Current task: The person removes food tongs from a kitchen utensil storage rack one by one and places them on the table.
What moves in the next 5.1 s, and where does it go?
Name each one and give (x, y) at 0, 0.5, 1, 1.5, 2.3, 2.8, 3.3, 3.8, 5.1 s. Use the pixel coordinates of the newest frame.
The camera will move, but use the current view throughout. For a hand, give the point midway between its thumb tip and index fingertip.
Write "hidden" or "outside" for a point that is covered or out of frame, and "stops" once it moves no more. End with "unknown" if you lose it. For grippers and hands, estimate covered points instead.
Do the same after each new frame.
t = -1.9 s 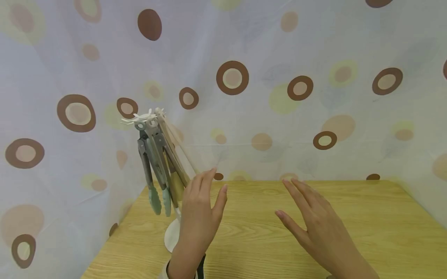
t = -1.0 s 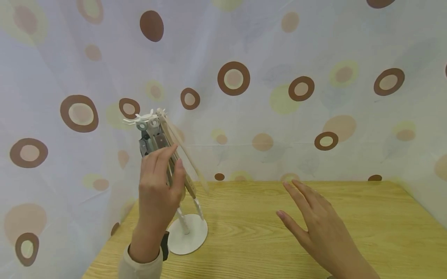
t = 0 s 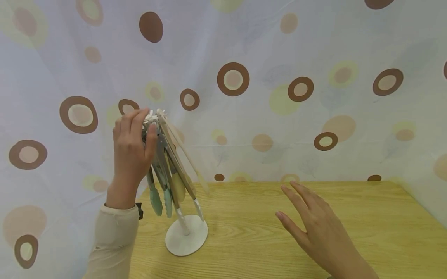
right hand: (283, 198) (279, 200) (274, 201) (264, 197) (238, 182) (219, 175) (207, 167) (195, 160) (190, 161)

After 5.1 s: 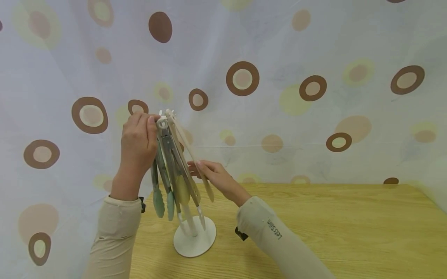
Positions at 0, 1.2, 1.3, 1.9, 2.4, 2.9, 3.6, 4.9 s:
cream plastic tongs: (191, 156) (198, 156) (198, 156) (197, 153) (200, 152) (204, 150) (218, 151) (253, 156)
right hand: (199, 162) (207, 161) (207, 161) (207, 159) (209, 158) (214, 157) (225, 157) (255, 160)

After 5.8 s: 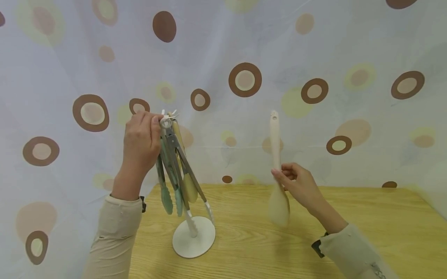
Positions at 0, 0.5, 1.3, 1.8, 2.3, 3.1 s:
cream plastic tongs: (277, 167) (293, 177) (310, 184) (324, 186) (333, 190) (343, 200)
right hand: (279, 168) (295, 176) (311, 181) (324, 183) (333, 188) (342, 195)

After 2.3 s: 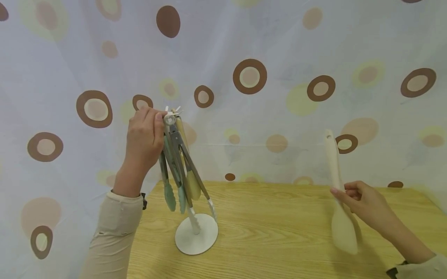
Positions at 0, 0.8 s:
cream plastic tongs: (338, 190) (348, 200)
right hand: (339, 188) (347, 195)

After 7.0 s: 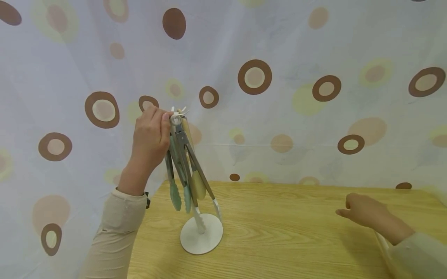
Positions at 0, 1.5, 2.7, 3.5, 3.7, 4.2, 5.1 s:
right hand: (343, 209) (279, 194) (222, 171) (207, 163) (203, 165) (199, 168) (195, 163)

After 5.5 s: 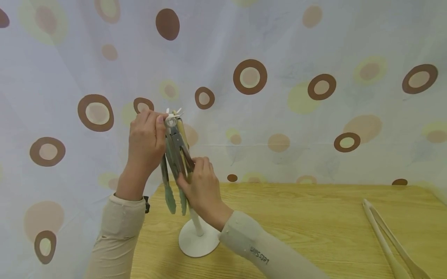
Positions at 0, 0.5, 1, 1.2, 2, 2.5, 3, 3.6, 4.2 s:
steel tongs with white tips: (184, 169) (185, 170) (187, 168) (186, 168) (199, 164) (212, 166) (227, 165) (240, 165) (261, 165)
right hand: (193, 167) (195, 168) (195, 167) (195, 167) (205, 164) (216, 163) (230, 162) (243, 162) (263, 161)

